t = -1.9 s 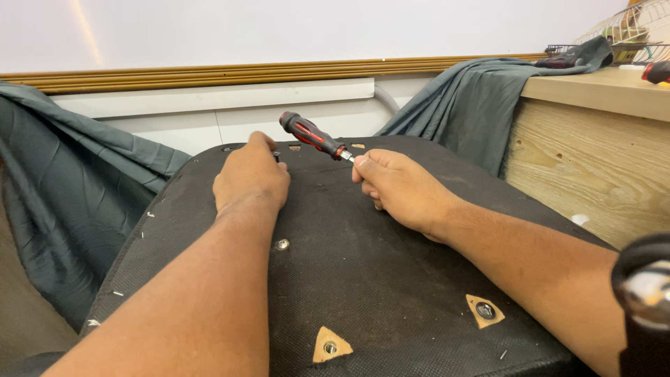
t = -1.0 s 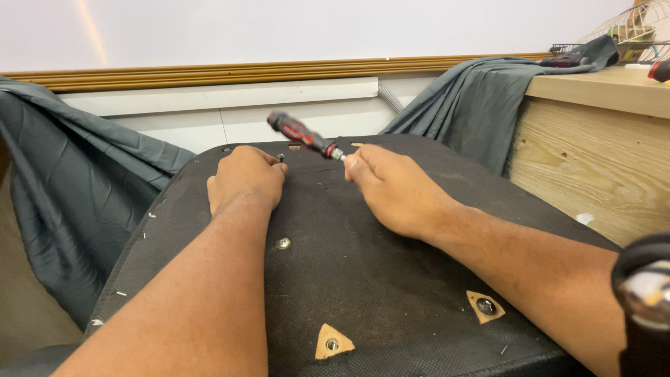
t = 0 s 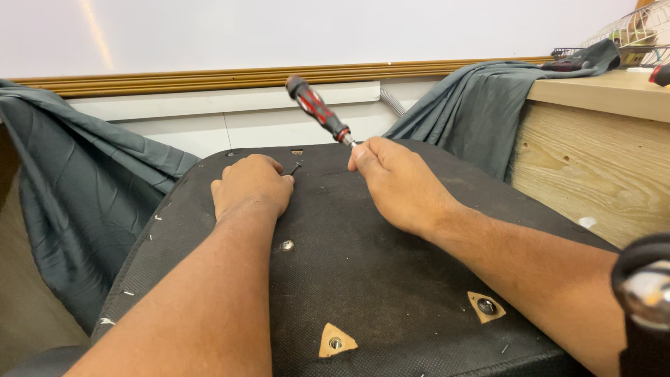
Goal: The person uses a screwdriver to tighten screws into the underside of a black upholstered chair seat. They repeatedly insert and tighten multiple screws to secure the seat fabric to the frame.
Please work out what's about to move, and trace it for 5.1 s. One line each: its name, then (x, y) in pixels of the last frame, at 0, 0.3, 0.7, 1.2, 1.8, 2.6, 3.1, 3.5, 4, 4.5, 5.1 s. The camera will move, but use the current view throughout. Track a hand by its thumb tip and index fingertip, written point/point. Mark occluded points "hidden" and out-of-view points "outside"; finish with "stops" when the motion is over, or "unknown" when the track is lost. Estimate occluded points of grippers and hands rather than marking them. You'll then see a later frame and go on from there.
red and black screwdriver: (337, 129) (337, 161) (351, 127) (334, 146) (329, 192) (334, 179) (330, 179) (331, 180) (330, 180) (335, 172) (337, 173)
long black bolt: (294, 170) (298, 179) (287, 190) (279, 215) hidden hidden hidden hidden hidden (279, 250) (279, 250)
left hand: (287, 181)/(280, 175) (290, 182)/(283, 184) (269, 185)/(269, 183) (273, 203)/(268, 204) (289, 252)/(284, 239) (293, 242)/(278, 239) (293, 242)/(270, 238) (292, 245)/(269, 253) (305, 240)/(279, 246) (279, 192)/(259, 212) (280, 178)/(280, 168)
right hand: (362, 150)/(357, 173) (357, 170)/(361, 194) (372, 145)/(369, 170) (356, 164)/(363, 191) (354, 195)/(364, 220) (355, 181)/(362, 211) (355, 182)/(361, 213) (355, 183)/(361, 213) (355, 181)/(361, 213) (359, 176)/(364, 206) (361, 176)/(367, 207)

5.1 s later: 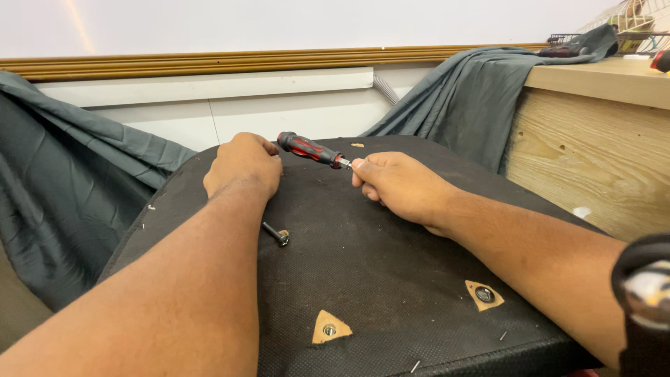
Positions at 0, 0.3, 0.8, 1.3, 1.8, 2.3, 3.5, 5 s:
red and black screwdriver: (331, 158) (330, 158) (316, 166) (317, 162) (319, 140) (329, 123) (326, 171) (316, 152)
silver screw: hidden hidden hidden hidden (279, 167) hidden (263, 161) (271, 164)
left hand: (273, 164)/(273, 155) (270, 167)/(276, 155) (269, 169)/(249, 143) (267, 171)/(250, 143) (270, 174)/(249, 148) (264, 172)/(265, 160) (271, 171)/(257, 159) (274, 174)/(246, 145)
right hand: (356, 161)/(361, 193) (355, 163)/(360, 193) (346, 177)/(351, 198) (347, 171)/(350, 190) (349, 153)/(349, 172) (359, 136)/(350, 157) (345, 172)/(351, 192) (336, 163)/(343, 183)

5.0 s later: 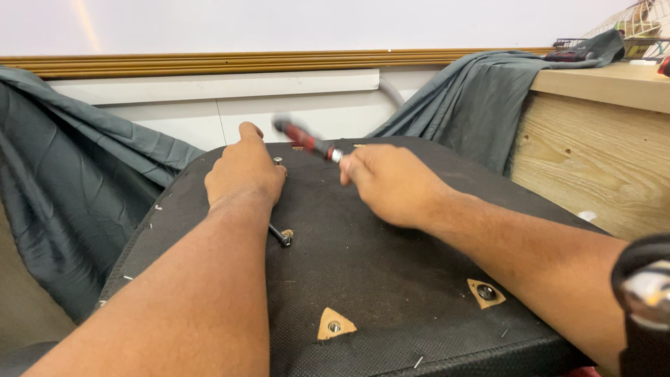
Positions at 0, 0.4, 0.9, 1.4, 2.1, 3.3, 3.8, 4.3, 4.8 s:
red and black screwdriver: (325, 150) (322, 159) (319, 143) (327, 109) (328, 121) (339, 133) (345, 148) (342, 151) (366, 115)
left hand: (281, 171)/(254, 141) (281, 171)/(253, 148) (283, 171)/(251, 149) (281, 173)/(238, 131) (281, 173)/(241, 124) (275, 170)/(261, 139) (274, 165)/(271, 159) (276, 170)/(285, 157) (276, 174)/(267, 142)
right hand: (344, 161)/(350, 182) (342, 164)/(353, 188) (344, 153)/(352, 178) (356, 132)/(354, 163) (357, 141)/(353, 167) (365, 149)/(360, 174) (371, 154)/(367, 180) (366, 156)/(364, 182) (386, 137)/(372, 154)

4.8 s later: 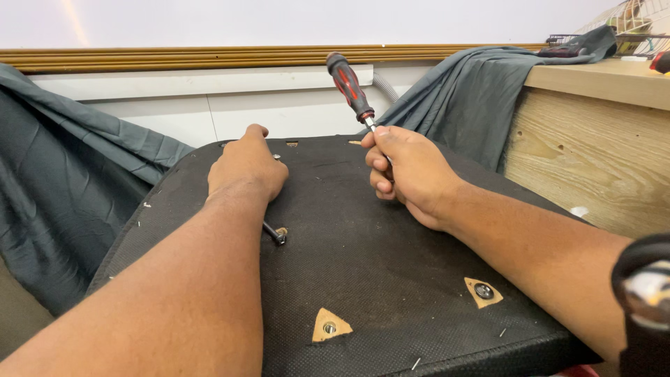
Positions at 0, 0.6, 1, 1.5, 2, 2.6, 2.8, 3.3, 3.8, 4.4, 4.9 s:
red and black screwdriver: (361, 108) (347, 146) (342, 161) (341, 163) (360, 107) (363, 111) (361, 112) (344, 113) (218, 94) (253, 98) (242, 102)
left hand: (269, 170)/(260, 137) (279, 153)/(270, 157) (278, 151)/(271, 156) (277, 166)/(279, 153) (269, 165)/(263, 145) (269, 169)/(275, 154) (268, 172)/(263, 155) (339, 143)/(338, 138) (245, 103)/(262, 119) (268, 123)/(266, 113) (259, 113)/(268, 125)
right hand: (382, 131)/(368, 149) (366, 159)/(373, 170) (364, 172)/(371, 176) (358, 172)/(364, 176) (374, 137)/(358, 144) (348, 155)/(344, 147) (347, 156)/(344, 146) (333, 172)/(320, 155) (340, 170)/(332, 165) (334, 173)/(325, 173) (299, 205)/(293, 182)

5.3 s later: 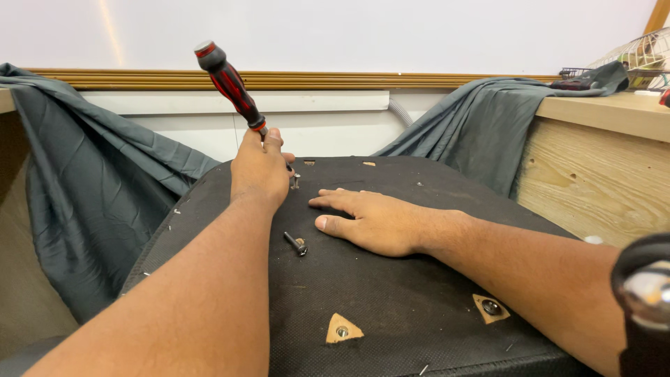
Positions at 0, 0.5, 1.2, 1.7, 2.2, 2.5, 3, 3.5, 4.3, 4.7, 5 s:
red and black screwdriver: (253, 117) (281, 114) (285, 123) (358, 141) (379, 172) (376, 174) (371, 176) (373, 177) (370, 177) stops
left hand: (273, 132)/(274, 135) (294, 135)/(294, 144) (296, 147)/(296, 149) (352, 171)/(348, 172) (305, 180)/(299, 180) (297, 179)/(291, 178) (290, 187)/(293, 175) (296, 184)/(299, 173) (294, 190)/(290, 190) (298, 178)/(283, 178) (286, 187)/(284, 175)
right hand: (322, 222)/(316, 204) (322, 225)/(316, 206) (322, 227)/(316, 207) (363, 144)/(351, 142) (374, 153)/(371, 175) (369, 155)/(368, 176) (368, 152)/(364, 180) (371, 153)/(366, 182) (368, 154)/(363, 183) stops

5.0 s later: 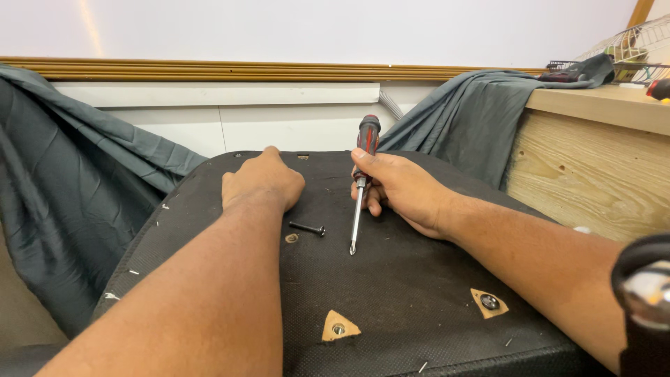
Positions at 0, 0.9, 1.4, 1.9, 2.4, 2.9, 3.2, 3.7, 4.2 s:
left hand: (279, 183)/(277, 171) (285, 190)/(285, 172) (286, 192)/(277, 171) (287, 191)/(278, 173) (289, 192)/(289, 172) (287, 193)/(279, 174) (289, 188)/(292, 167) (288, 191)/(283, 177) (289, 189)/(294, 170)

